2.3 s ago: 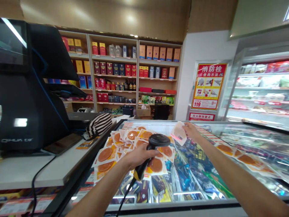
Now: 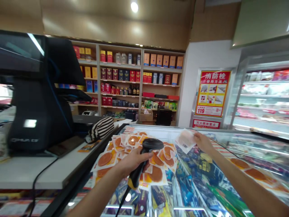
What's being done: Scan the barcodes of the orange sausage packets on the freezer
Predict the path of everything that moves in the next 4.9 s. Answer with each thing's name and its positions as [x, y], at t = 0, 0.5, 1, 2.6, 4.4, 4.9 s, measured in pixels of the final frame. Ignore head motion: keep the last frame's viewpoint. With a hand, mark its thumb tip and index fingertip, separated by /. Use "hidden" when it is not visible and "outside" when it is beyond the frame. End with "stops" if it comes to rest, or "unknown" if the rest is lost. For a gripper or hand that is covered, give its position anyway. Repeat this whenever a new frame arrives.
black and yellow barcode scanner: [144, 157] [137, 156] [130, 156] [142, 160] hidden [144, 154]
orange sausage packet: [186, 141] [175, 137] [164, 132] [183, 142] hidden hidden

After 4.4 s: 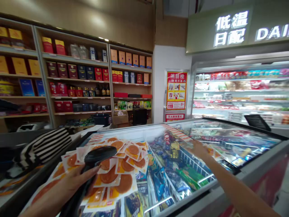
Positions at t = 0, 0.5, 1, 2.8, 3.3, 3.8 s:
black and yellow barcode scanner: hidden [101, 170] [101, 172] hidden [97, 170] [73, 189]
orange sausage packet: hidden [188, 148] [157, 143] hidden hidden hidden
orange sausage packet: hidden [208, 152] [208, 152] [208, 152] [196, 150] [140, 143]
right hand: [187, 148]/[188, 141] [189, 152]/[186, 149] [162, 138]/[160, 139] [166, 143]/[165, 139] [195, 152]/[195, 151] [146, 139]/[143, 141]

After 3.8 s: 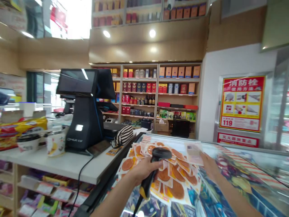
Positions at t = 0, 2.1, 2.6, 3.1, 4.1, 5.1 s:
black and yellow barcode scanner: [154, 166] [166, 159] [162, 166] [166, 169] [158, 158] [157, 143]
orange sausage packet: hidden [287, 188] [207, 156] [200, 158] [188, 161] [188, 161]
left hand: [163, 162]/[158, 166] [173, 158]/[168, 166] [171, 164]/[167, 170] [177, 166]/[171, 173] [166, 153]/[161, 161] [162, 140]/[161, 144]
right hand: [200, 152]/[194, 153] outside/[285, 189] [214, 157]/[209, 153] unknown

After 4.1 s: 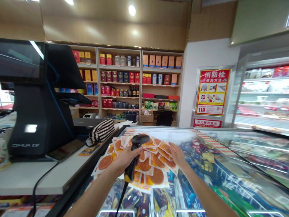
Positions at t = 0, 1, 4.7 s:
black and yellow barcode scanner: [135, 153] [135, 137] [207, 163]
left hand: [143, 146]/[139, 155] [140, 134]/[139, 137] [168, 137]/[169, 137]
right hand: [170, 148]/[168, 145] [168, 150]/[170, 144] [206, 159]/[201, 171]

